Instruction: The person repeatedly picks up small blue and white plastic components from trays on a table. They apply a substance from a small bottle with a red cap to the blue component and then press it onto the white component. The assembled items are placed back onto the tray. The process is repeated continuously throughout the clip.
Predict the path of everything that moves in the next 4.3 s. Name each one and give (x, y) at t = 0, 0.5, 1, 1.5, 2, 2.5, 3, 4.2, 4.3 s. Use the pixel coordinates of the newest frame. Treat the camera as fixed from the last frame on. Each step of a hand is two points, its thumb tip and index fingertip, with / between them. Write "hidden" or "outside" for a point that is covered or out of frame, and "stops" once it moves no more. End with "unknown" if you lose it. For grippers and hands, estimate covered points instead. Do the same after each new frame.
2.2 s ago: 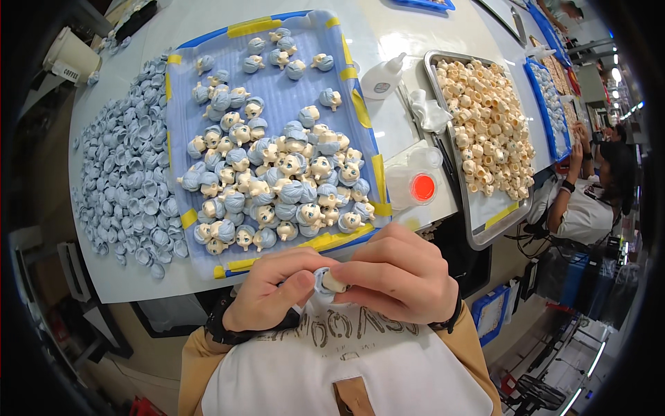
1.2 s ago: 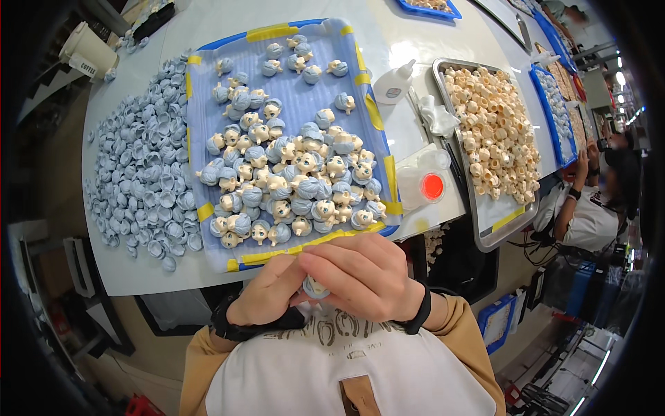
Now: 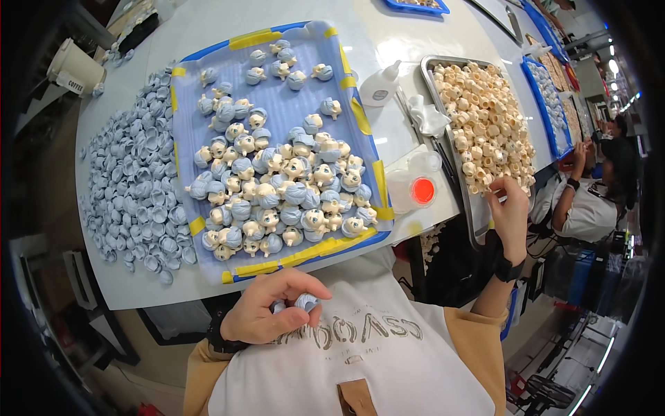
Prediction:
cream doll head: (492, 190) (406, 310) (341, 304) (375, 260) (348, 265) (446, 204) (433, 197) (336, 279) (335, 278)
light blue doll hair shell: (306, 304) (329, 303) (319, 300) (310, 289) (318, 279) (326, 268) (318, 263) (324, 278) (322, 278)
light blue doll hair shell: (279, 307) (299, 303) (299, 301) hidden hidden hidden hidden (282, 285) (281, 284)
left hand: (303, 319)/(325, 286) (332, 311)/(352, 292) (333, 311)/(341, 300) (317, 273)/(336, 286) (325, 273)/(347, 283) (319, 272)/(336, 245) (311, 277)/(319, 243) (326, 296)/(318, 264) (325, 293)/(315, 263)
right hand: (489, 196)/(494, 186) (404, 324)/(411, 320) (345, 318)/(346, 293) (385, 273)/(388, 252) (358, 277)/(355, 252) (446, 210)/(454, 194) (437, 202)/(439, 188) (343, 300)/(338, 262) (340, 299)/(336, 258)

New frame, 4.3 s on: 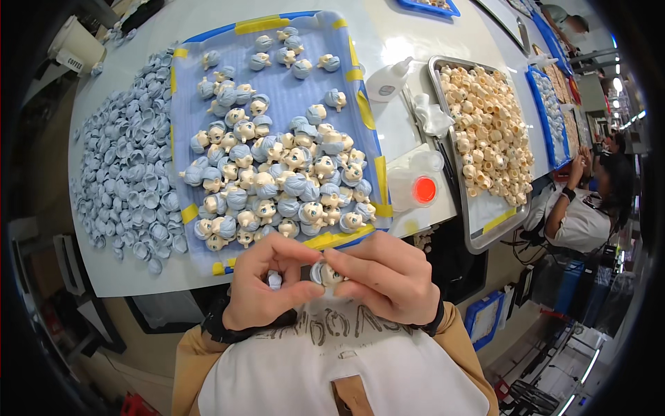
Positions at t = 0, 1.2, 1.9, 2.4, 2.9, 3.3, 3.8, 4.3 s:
cream doll head: (330, 275) (294, 259) (292, 241) (296, 268) hidden hidden hidden hidden
light blue doll hair shell: (317, 274) (294, 267) (292, 253) (298, 277) hidden hidden hidden hidden
light blue doll hair shell: (274, 279) hidden hidden hidden (193, 288) (271, 246) (303, 239) hidden
left hand: (319, 289)/(310, 258) (279, 257)/(303, 260) (273, 244)/(301, 237) (283, 272)/(299, 279) (180, 293)/(187, 253) (267, 258)/(266, 209) (301, 259)/(309, 226) (320, 297)/(342, 269)
right hand: (335, 297)/(333, 255) (296, 272)/(299, 242) (293, 258)/(298, 218) (286, 287)/(293, 252) (258, 272)/(235, 240) (491, 190)/(494, 176) (463, 245)/(476, 230) (334, 290)/(332, 270)

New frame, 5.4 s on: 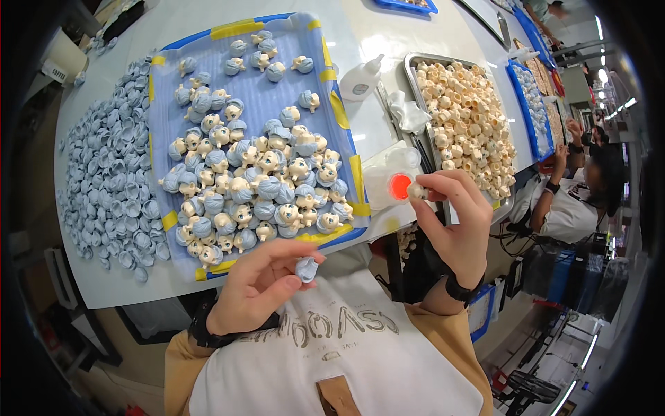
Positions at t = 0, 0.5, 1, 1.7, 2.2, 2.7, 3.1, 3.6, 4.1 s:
light blue doll hair shell: (306, 269) (296, 259) (297, 266) (291, 274) (219, 238) hidden hidden hidden hidden
cream doll head: (417, 191) (409, 193) (322, 280) (302, 275) (229, 241) hidden hidden hidden hidden
left hand: (293, 277)/(311, 252) (289, 277)/(296, 244) (282, 263)/(293, 242) (288, 267)/(292, 261) (243, 248)/(238, 223) (143, 278)/(94, 249) (103, 253)/(86, 236) (86, 261)/(81, 253) (245, 285)/(245, 253)
right hand: (419, 202)/(424, 182) (410, 202)/(418, 185) (328, 287)/(330, 264) (306, 285)/(306, 261) (365, 263)/(352, 247) (373, 252)/(363, 236) (367, 250)/(354, 237) (368, 252)/(363, 239) (458, 197)/(462, 184)

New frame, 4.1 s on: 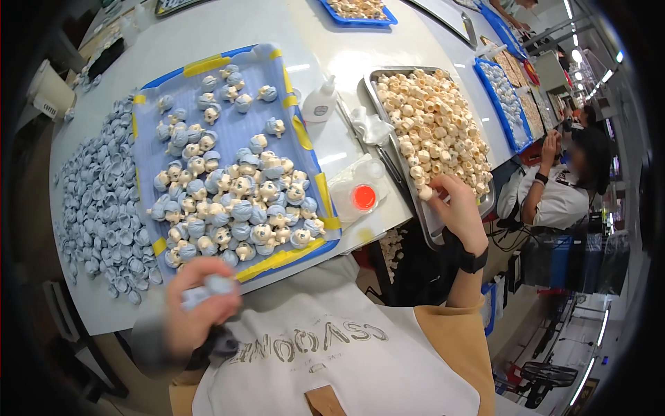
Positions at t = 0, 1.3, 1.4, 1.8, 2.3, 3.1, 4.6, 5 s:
cream doll head: (425, 192) (381, 204) (373, 203) (373, 204) (302, 282) (295, 221) hidden hidden
light blue doll hair shell: (218, 285) (261, 288) (264, 286) (281, 281) (275, 274) (287, 226) hidden hidden
light blue doll hair shell: (194, 297) (233, 293) (235, 293) (246, 293) (236, 294) (225, 293) (311, 336) (267, 297)
left hand: (227, 302)/(226, 273) (251, 296)/(265, 270) (259, 298)/(266, 268) (274, 291)/(285, 265) (264, 286)/(277, 256) (239, 275)/(237, 244) (342, 323)/(336, 324) (306, 306)/(309, 290)
right hand: (433, 200)/(435, 186) (384, 210)/(384, 190) (378, 209)/(377, 192) (374, 208)/(379, 195) (308, 296)/(302, 271) (280, 237)/(285, 210) (281, 336)/(260, 319) (279, 342)/(253, 306)

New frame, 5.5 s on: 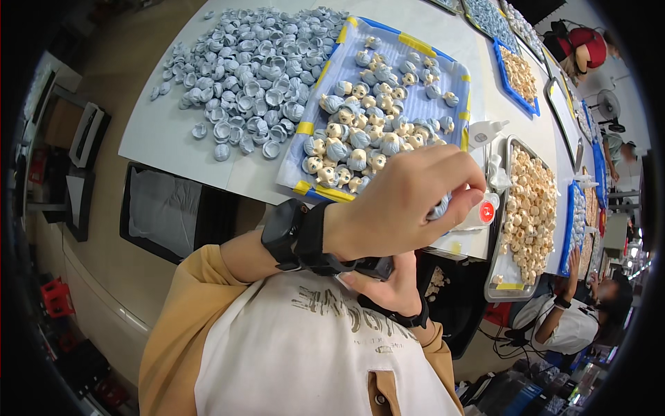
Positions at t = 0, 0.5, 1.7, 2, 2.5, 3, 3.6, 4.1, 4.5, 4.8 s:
light blue doll hair shell: (439, 207) hidden hidden (281, 177) (304, 186) (372, 233) (379, 231) (358, 188) (368, 195) (384, 205)
cream doll head: hidden hidden hidden hidden hidden hidden hidden (491, 220) (488, 224) (496, 236)
light blue doll hair shell: hidden hidden hidden hidden hidden hidden (366, 225) (347, 176) (355, 181) (365, 186)
left hand: (471, 199)/(475, 188) (444, 158)/(464, 154) (275, 158)/(262, 170) (300, 178)/(289, 180) (312, 179)/(308, 191) (375, 242)/(390, 246) (390, 257)/(402, 235) (368, 209)/(367, 182) (374, 205)/(371, 192) (380, 226)/(395, 187)
right hand: (342, 280)/(354, 232) (338, 290)/(352, 221) (518, 289)/(517, 261) (511, 270)/(532, 252) (506, 266)/(515, 257) (465, 295)/(482, 281) (399, 257)/(413, 228) (491, 232)/(500, 214) (488, 234)/(498, 220) (481, 245)/(500, 231)

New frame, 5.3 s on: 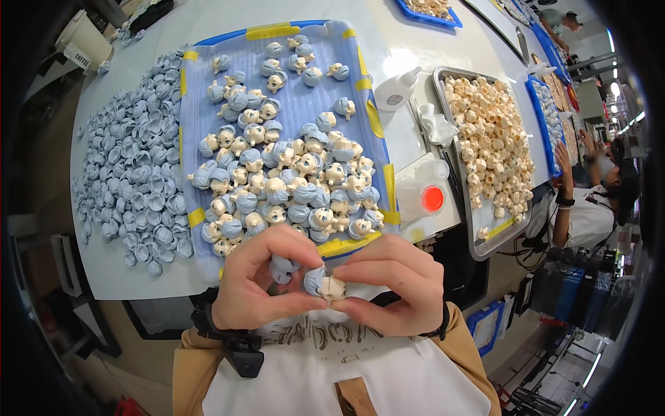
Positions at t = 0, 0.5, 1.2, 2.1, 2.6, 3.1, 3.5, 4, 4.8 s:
light blue doll hair shell: (315, 281) (302, 284) (307, 321) hidden hidden hidden hidden hidden hidden
cream doll head: (332, 289) (319, 281) (310, 309) hidden hidden hidden hidden hidden hidden
light blue doll hair shell: (282, 268) (269, 273) (276, 288) (247, 284) (279, 302) (299, 269) (251, 239) (278, 247) (330, 277)
cream doll head: hidden hidden hidden hidden hidden (453, 216) (437, 197) (440, 205) (345, 282)
light blue doll hair shell: hidden hidden hidden hidden hidden (263, 286) (227, 266) (247, 270) (281, 283)
left hand: (323, 307)/(317, 264) (327, 311)/(292, 271) (293, 354)/(269, 293) (247, 310)/(226, 224) (319, 314)/(321, 276) (294, 283)/(301, 247) (253, 257)/(246, 218) (276, 267)/(277, 223) (322, 283)/(330, 240)
right hand: (341, 301)/(344, 272) (318, 329)/(315, 259) (308, 333)/(306, 297) (483, 236)/(489, 228) (328, 307)/(322, 304) (440, 232)/(455, 212) (433, 205)/(444, 191) (436, 215)/(452, 199) (337, 304)/(349, 268)

